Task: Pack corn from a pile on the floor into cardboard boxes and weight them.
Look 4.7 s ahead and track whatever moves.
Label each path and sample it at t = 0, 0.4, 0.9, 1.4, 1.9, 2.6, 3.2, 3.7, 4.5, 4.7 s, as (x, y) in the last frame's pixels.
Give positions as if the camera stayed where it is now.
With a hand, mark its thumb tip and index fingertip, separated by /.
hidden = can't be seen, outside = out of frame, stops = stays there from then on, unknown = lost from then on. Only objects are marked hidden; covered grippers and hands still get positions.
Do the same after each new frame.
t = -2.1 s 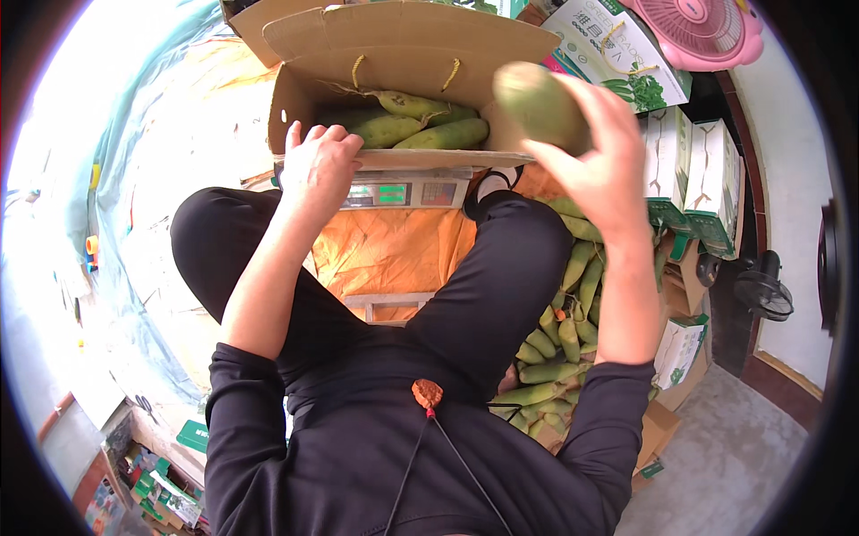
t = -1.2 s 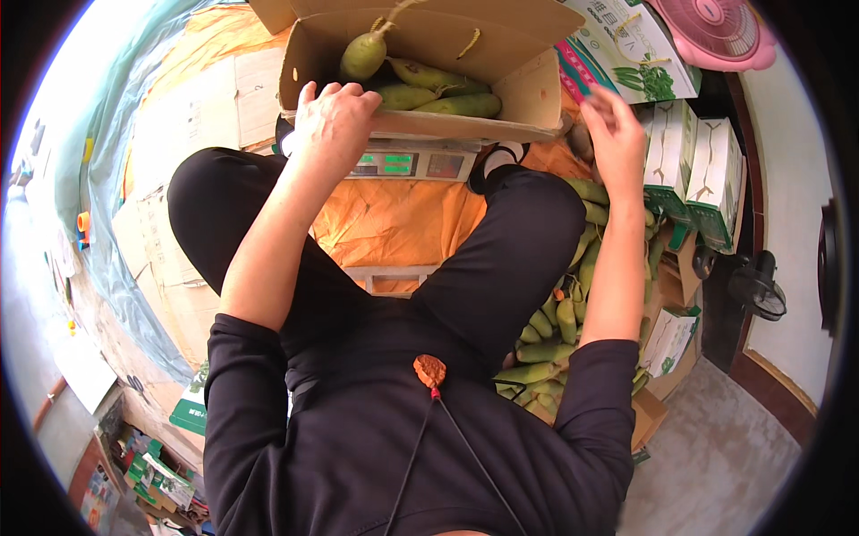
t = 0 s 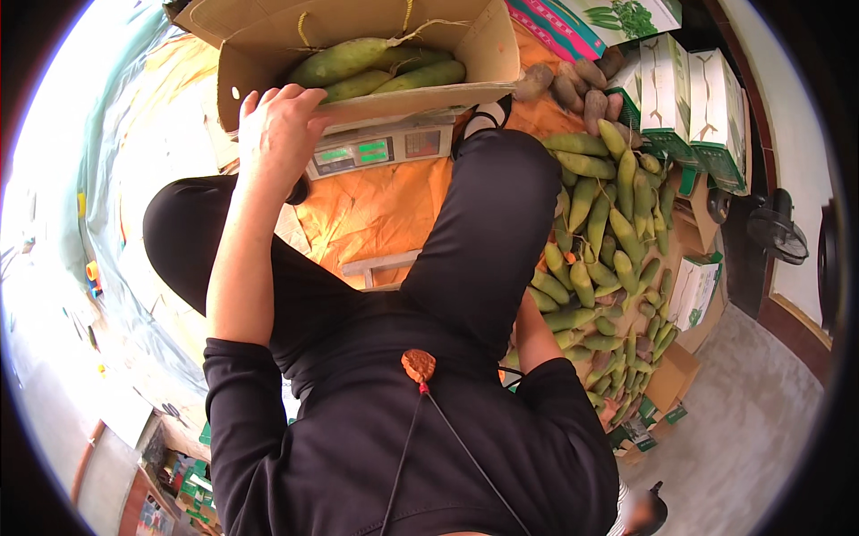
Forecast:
thick green radish with a pale tip: hidden hidden (463, 260) (463, 260) (463, 260) (463, 260) (463, 260) (446, 261) (634, 58) (451, 27)
dark green radish: hidden hidden (487, 303) (487, 303) (495, 288) (529, 243) (529, 243) (529, 243) hidden hidden
smooth green radish: hidden hidden hidden hidden hidden (452, 300) (529, 227) (471, 182) stops
long slender green radish: hidden hidden (491, 281) (491, 281) (505, 266) (557, 229) (557, 229) (557, 229) hidden hidden
left hand: (321, 119)/(318, 95) (297, 121)/(298, 96) (303, 113)/(306, 90) (299, 108)/(298, 88) (287, 114)/(290, 92) (283, 118)/(282, 92) (283, 118)/(283, 92) (303, 120)/(310, 92) (314, 122)/(315, 98) (310, 120)/(309, 96)
right hand: (498, 258)/(493, 256) (488, 272)/(489, 270) (519, 288)/(519, 289) (460, 311)/(458, 318) (479, 279)/(468, 280) (427, 313)/(437, 296) (505, 239)/(521, 229) (436, 270)/(456, 251) (689, 71)/(691, 50) outside

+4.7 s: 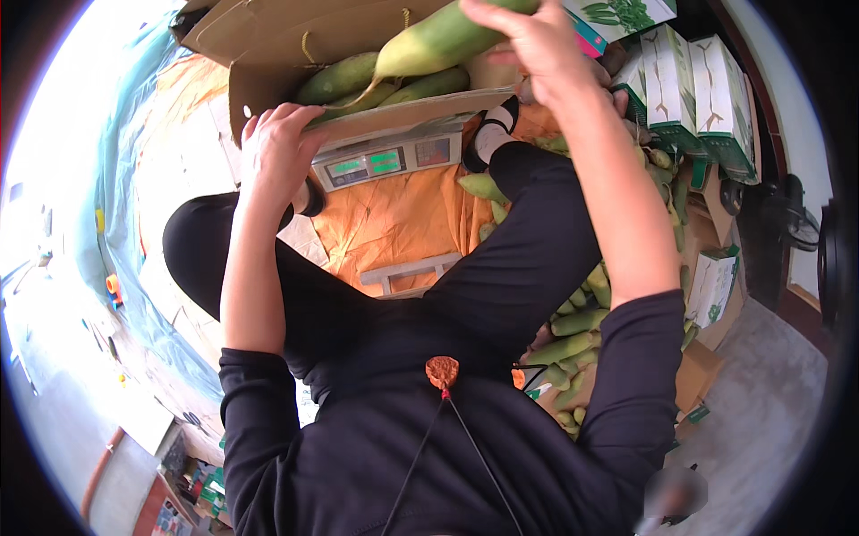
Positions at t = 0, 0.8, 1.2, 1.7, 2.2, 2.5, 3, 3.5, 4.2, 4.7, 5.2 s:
thick green radish with a pale tip: (450, 36) (398, 80) (398, 80) (398, 80) (398, 80) (398, 80) (398, 80) (398, 80) hidden hidden hidden
cardboard box with yellow cord handles: (373, 74) (373, 74) (373, 74) (373, 64) (373, 63) (361, 56) (260, 74) (145, 308) (245, 374) (255, 364) (255, 364)
left hand: (320, 135)/(318, 111) (294, 97)/(287, 80) (286, 100)/(271, 79) (245, 71)/(211, 84) (256, 69)/(253, 88) (241, 64)/(249, 78) (141, 134)/(164, 135) (132, 330)/(142, 318) (209, 373)/(204, 371) (166, 416)/(164, 426) (144, 165)/(131, 135)
right hand: outside (524, 39)/(526, 37) (527, 38)/(529, 37) (502, 48)/(509, 60) (496, 38)/(496, 56) (499, 9)/(489, 24) outside (162, 245)/(194, 232) (183, 319)/(186, 309) (301, 50)/(302, 54) (537, 45)/(529, 47)

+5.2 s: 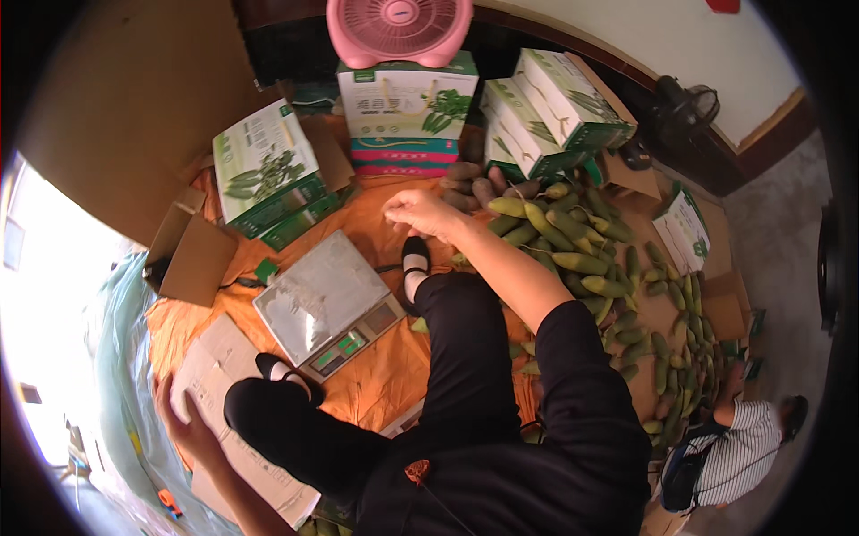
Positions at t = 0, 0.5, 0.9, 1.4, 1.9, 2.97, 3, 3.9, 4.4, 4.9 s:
white and green printed cardboard box: (573, 100) (573, 100) (575, 99) (558, 89) (562, 95) (595, 115) (598, 109) (273, 278) (288, 290) (291, 288)
left hand: (182, 395)/(166, 376) (303, 342)/(300, 319) (312, 335)/(313, 313) (309, 329)/(309, 309) (319, 328)/(321, 307) (308, 334)/(304, 314) (307, 334)/(303, 314) (335, 387)/(331, 369) (274, 344)/(263, 330) (285, 329)/(280, 320)
right hand: (387, 212)/(385, 215) (576, 156)/(596, 151) (562, 124)/(589, 122) (564, 99)/(580, 92) (608, 114)/(616, 126) (627, 173)/(627, 165) (631, 179)/(631, 168) (361, 282)/(351, 282) (377, 283)/(368, 284) (374, 285)/(366, 286)

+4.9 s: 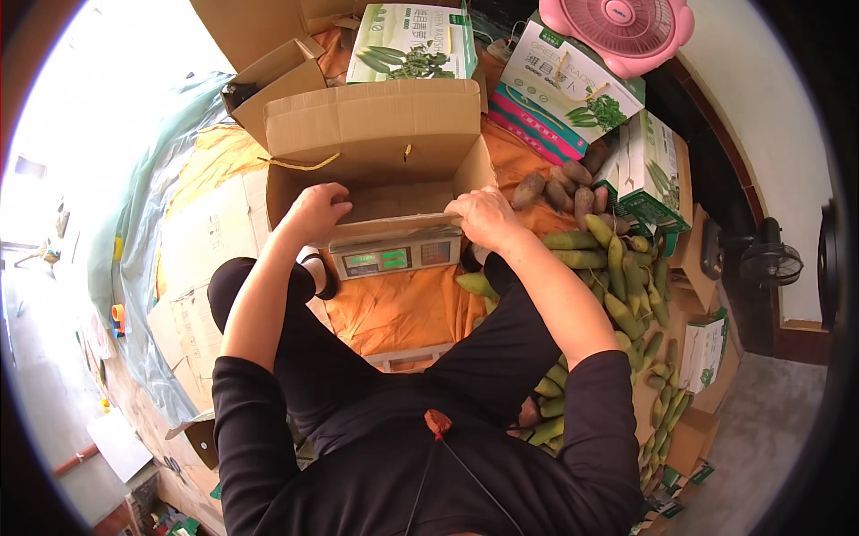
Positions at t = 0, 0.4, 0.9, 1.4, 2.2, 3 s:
white and green printed cardboard box: (378, 174) (377, 172) (381, 172) (378, 173) (374, 197) (385, 216)
left hand: (348, 210)/(346, 198) (341, 202)/(339, 188) (336, 179)/(330, 169) (346, 172)/(341, 168) (300, 126)/(296, 129) (364, 181)/(371, 181)
right hand: (462, 218)/(453, 215) (460, 217)/(452, 213) (411, 156)/(423, 167) (407, 158)/(412, 159) (408, 188)/(414, 192) (415, 201)/(414, 194)

